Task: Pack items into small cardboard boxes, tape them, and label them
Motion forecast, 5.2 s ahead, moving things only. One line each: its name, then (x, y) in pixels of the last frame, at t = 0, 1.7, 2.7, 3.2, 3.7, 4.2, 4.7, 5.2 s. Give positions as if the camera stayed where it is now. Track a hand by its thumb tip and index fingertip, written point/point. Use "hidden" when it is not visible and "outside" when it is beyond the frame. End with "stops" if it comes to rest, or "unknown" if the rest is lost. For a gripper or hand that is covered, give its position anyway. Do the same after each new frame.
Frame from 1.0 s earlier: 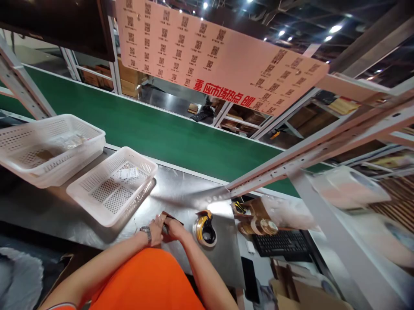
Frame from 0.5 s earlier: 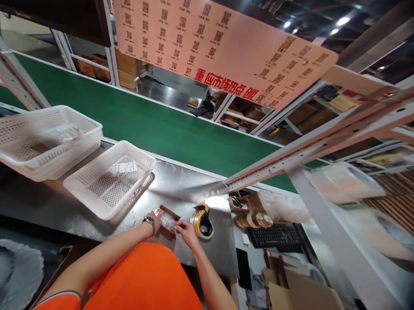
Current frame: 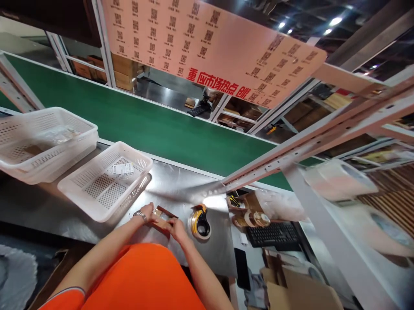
small brown cardboard box: (164, 220) (160, 220) (161, 224) (161, 225) (159, 226) (161, 223) (163, 224) (164, 229)
yellow tape dispenser with tape roll: (200, 223) (200, 223) (172, 227) (172, 228) (170, 230) (172, 240) (173, 242) hidden
left hand: (155, 222)/(154, 213) (157, 212)/(154, 216) (162, 213)/(160, 212) (166, 202)/(160, 214) (163, 206)/(159, 212) (158, 211)/(156, 208) (163, 213)/(156, 220) (163, 240)/(175, 226)
right hand: (166, 229)/(164, 226) (161, 226)/(170, 215) (184, 225)/(176, 222) (183, 228)/(175, 224) (168, 236)/(171, 227) (167, 248)/(171, 240) (170, 255)/(173, 245) unknown

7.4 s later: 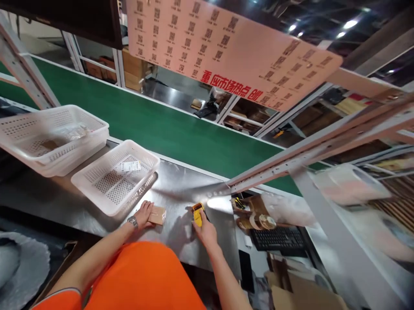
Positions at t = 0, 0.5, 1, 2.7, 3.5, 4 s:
small brown cardboard box: (156, 214) (167, 213) (175, 215) hidden (167, 208) (167, 208)
white printed shipping label: (131, 166) (131, 166) (131, 166) (141, 183) (170, 253) (178, 267)
left hand: (153, 225)/(155, 205) (167, 223)/(167, 203) (169, 218)/(174, 198) (135, 192)/(138, 191) (174, 262)/(169, 259) (179, 270)/(176, 266)

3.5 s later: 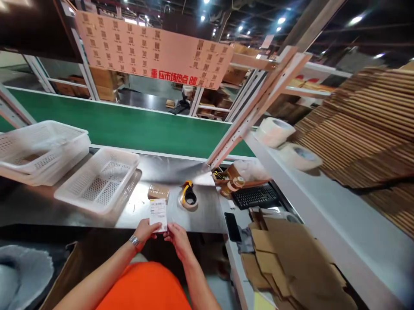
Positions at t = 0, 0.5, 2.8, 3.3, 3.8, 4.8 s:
white printed shipping label: (158, 214) (166, 222) (173, 213) (159, 193) (158, 194) (162, 193)
left hand: (165, 224)/(162, 224) (171, 230)/(168, 228) (171, 228)/(172, 230) (142, 212)/(140, 214) (146, 208)/(145, 211) (160, 197)/(164, 190)
right hand: (167, 221)/(164, 227) (178, 238)/(173, 239) (175, 219)/(175, 224) (159, 199)/(163, 203) (159, 200)/(161, 203) (163, 200)/(165, 204)

